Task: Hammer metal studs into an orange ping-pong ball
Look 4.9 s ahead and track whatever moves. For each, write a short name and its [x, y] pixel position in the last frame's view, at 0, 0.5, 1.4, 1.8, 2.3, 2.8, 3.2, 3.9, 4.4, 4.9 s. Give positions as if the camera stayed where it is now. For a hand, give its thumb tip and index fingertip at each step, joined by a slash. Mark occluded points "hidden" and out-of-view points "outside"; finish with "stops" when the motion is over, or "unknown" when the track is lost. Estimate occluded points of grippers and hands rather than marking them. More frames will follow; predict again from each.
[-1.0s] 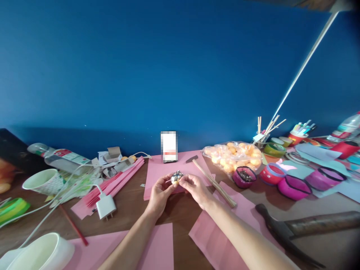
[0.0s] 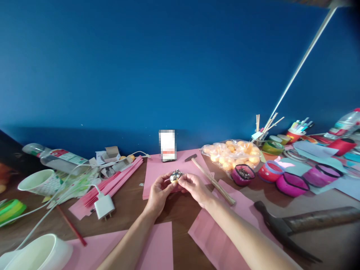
small hammer with pale wooden handle: [210, 178] [210, 178] [210, 178] [210, 178] [210, 178] [210, 178] [210, 178] [210, 178] [208, 177] [202, 176]
right hand: [180, 180]/[180, 183] [180, 180]/[180, 183] [179, 181]/[181, 183] [179, 182]/[182, 183] [180, 181]/[182, 183] [180, 180]/[182, 179] [177, 183]/[177, 176] [180, 179]/[177, 174] [209, 183]/[206, 178] [216, 187]/[207, 178]

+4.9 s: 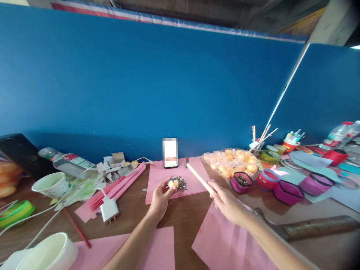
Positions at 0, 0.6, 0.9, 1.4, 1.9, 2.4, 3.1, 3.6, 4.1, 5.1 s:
small hammer with pale wooden handle: [203, 181] [202, 190] [199, 192] [199, 191] [199, 192] [201, 190] [199, 192] [198, 194] stops
left hand: [175, 187]/[172, 176] [176, 188]/[173, 178] [176, 188]/[173, 179] [174, 186]/[171, 175] [172, 184]/[170, 174] [170, 182]/[173, 179] [171, 183]/[169, 173] [174, 185]/[174, 180] stops
right hand: [216, 192]/[208, 184] [222, 211]/[208, 200] [220, 217]/[208, 203] [218, 212]/[209, 198] [216, 209]/[208, 199] [217, 208]/[209, 198] [214, 208]/[207, 199] [216, 213]/[204, 202] [217, 216]/[205, 200] [214, 213]/[205, 201]

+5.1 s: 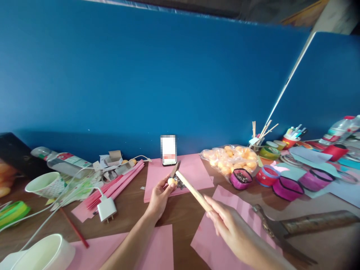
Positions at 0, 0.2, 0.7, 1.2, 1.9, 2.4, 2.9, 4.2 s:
small hammer with pale wooden handle: [195, 192] [195, 192] [206, 177] [202, 175] [201, 177] [204, 178] stops
left hand: [173, 184]/[171, 173] [174, 184]/[171, 173] [170, 181]/[170, 173] [170, 181]/[170, 175] [171, 180]/[171, 175] [171, 180]/[170, 174] [169, 179]/[169, 176] [165, 178]/[165, 177]
right hand: [214, 211]/[204, 200] [215, 210]/[205, 198] [222, 195]/[214, 181] [212, 186]/[204, 175] [201, 173]/[197, 163] [186, 173]/[181, 168] [188, 179]/[186, 181] [181, 188]/[183, 185]

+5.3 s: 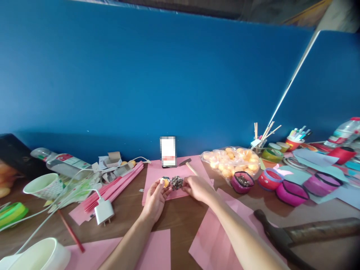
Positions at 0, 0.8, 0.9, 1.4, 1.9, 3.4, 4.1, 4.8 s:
right hand: [184, 189]/[185, 190] [185, 182]/[182, 181] stops

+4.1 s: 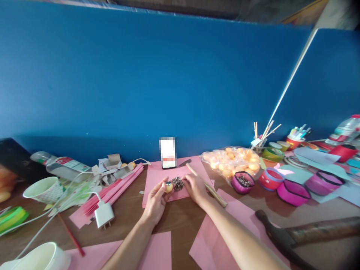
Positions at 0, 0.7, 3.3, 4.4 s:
small hammer with pale wooden handle: [205, 182] [205, 182] [205, 182] [192, 196]
right hand: [185, 180]/[182, 181] [185, 181]/[182, 181] [161, 189]/[156, 183] [212, 212]/[202, 196]

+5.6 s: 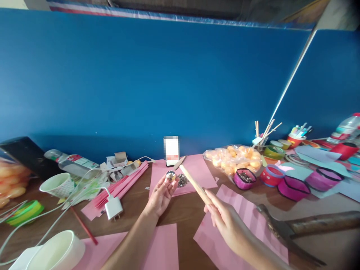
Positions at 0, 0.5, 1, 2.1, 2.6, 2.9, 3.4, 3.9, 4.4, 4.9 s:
orange ping-pong ball with metal studs: [171, 177] [174, 180] [175, 181] [175, 184] [177, 182] [176, 181] [174, 179] [173, 178] [171, 178] [169, 178]
small hammer with pale wooden handle: [197, 187] [199, 188] [200, 191] [197, 195] [202, 189] [203, 189] [200, 189] stops
left hand: [169, 180]/[171, 174] [173, 183]/[170, 172] [177, 186]/[173, 177] [181, 189]/[175, 180] [180, 187]/[174, 178] [178, 186]/[173, 178] [174, 183]/[170, 171] [172, 181]/[170, 173] [169, 179]/[172, 177] [165, 177]/[174, 179]
right hand: [211, 205]/[204, 191] [214, 206]/[206, 191] [218, 210]/[206, 194] [218, 211]/[205, 200] [221, 210]/[210, 195] [219, 208]/[210, 193] [217, 206]/[209, 194] [217, 207]/[208, 192] [213, 208]/[205, 193] [213, 206]/[205, 192]

